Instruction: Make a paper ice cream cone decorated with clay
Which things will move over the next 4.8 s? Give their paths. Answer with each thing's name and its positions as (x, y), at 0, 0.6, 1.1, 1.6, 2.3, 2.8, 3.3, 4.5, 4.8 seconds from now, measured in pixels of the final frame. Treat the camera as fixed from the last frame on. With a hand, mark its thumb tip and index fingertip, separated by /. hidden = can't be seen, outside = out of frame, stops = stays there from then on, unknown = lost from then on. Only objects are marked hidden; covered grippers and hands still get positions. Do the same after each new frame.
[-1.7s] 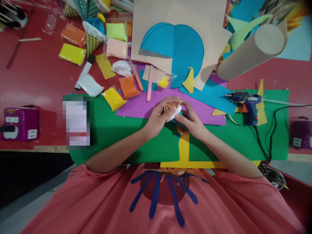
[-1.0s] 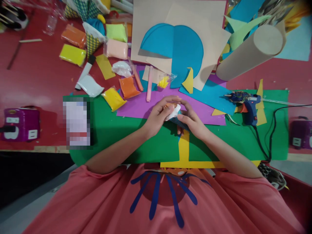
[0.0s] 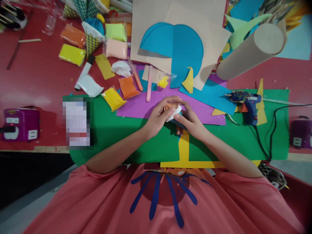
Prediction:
blue paper ice cream cone with white, peach and yellow clay topping: (175, 114) (173, 113) (169, 110) (174, 115) stops
left hand: (175, 107)/(179, 100) (172, 104)/(175, 97) (168, 98)/(168, 85) (173, 104)/(173, 89) (176, 107)/(173, 89) stops
right hand: (172, 114)/(173, 102) (174, 115)/(173, 100) (170, 119)/(176, 107) (174, 111)/(174, 109) stops

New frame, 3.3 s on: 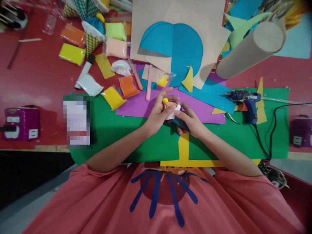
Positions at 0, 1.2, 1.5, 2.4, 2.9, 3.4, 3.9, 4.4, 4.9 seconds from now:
left hand: (175, 105)/(173, 89) (175, 105)/(172, 89) (175, 105)/(172, 89) (174, 103)/(171, 88) (174, 110)/(173, 89) (172, 104)/(170, 89) (177, 106)/(178, 97) (174, 108)/(172, 100) (174, 107)/(172, 99)
right hand: (172, 109)/(173, 108) (172, 109)/(173, 109) (172, 110)/(174, 109) (172, 113)/(173, 108) (173, 113)/(173, 108) (171, 116)/(175, 103) (172, 113)/(173, 103) stops

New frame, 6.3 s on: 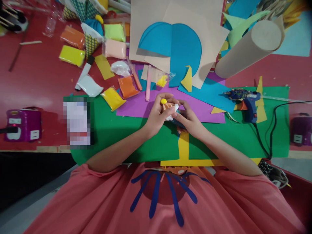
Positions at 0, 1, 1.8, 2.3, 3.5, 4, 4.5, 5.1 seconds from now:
blue paper ice cream cone with white, peach and yellow clay topping: (173, 114) (170, 110) (176, 105) (173, 109) (174, 113) (174, 113) (174, 113) (171, 110)
left hand: (175, 107)/(170, 97) (165, 97)/(167, 90) (170, 110)/(177, 100) (173, 105)/(172, 90) (175, 107)/(171, 102) (175, 107)/(172, 102) (175, 105)/(170, 101) (171, 101)/(168, 96)
right hand: (169, 113)/(172, 103) (172, 114)/(173, 100) (174, 114)/(175, 98) (172, 116)/(174, 99) (171, 113)/(175, 101) (171, 113)/(174, 101) (172, 113)/(175, 101) (173, 113)/(175, 98)

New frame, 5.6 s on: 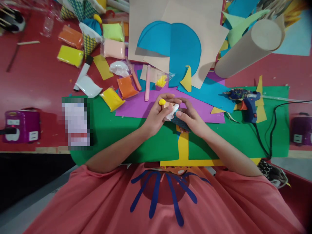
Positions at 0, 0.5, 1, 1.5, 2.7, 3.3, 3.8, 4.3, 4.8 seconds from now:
blue paper ice cream cone with white, peach and yellow clay topping: (173, 113) (174, 114) (174, 115) (173, 114) (177, 105) (175, 103) (174, 106) stops
left hand: (173, 105)/(172, 97) (175, 107)/(174, 99) (175, 108)/(174, 99) (175, 106)/(173, 99) (175, 96)/(179, 93) (174, 97)/(177, 93) (175, 101)/(178, 96) stops
right hand: (173, 111)/(173, 101) (172, 111)/(173, 102) (172, 112)/(173, 102) (172, 112)/(173, 101) (174, 110)/(181, 89) (174, 98)/(176, 95) (170, 104)/(174, 97) stops

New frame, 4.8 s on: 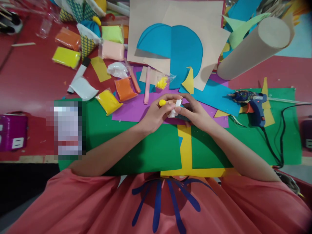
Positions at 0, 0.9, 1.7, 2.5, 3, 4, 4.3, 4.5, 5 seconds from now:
left hand: (179, 103)/(179, 99) (176, 102)/(177, 98) (177, 102)/(179, 98) (170, 98)/(176, 89) (177, 104)/(180, 97) (177, 103)/(180, 97) (177, 103)/(179, 96) (176, 102)/(178, 96) (173, 102)/(176, 92)
right hand: (172, 106)/(175, 101) (173, 107)/(173, 99) (176, 105)/(175, 97) (177, 106)/(179, 90) (176, 106)/(176, 96) stops

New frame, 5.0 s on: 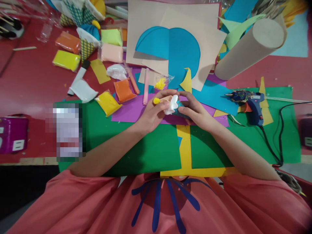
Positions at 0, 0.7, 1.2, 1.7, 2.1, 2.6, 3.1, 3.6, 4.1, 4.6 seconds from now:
left hand: (171, 102)/(174, 92) (173, 102)/(173, 92) (173, 101)/(172, 92) (175, 106)/(177, 96) (176, 107)/(178, 98) (176, 107)/(178, 98) (176, 106)/(177, 98) (175, 104)/(175, 96) (168, 99)/(170, 88) (171, 100)/(167, 86)

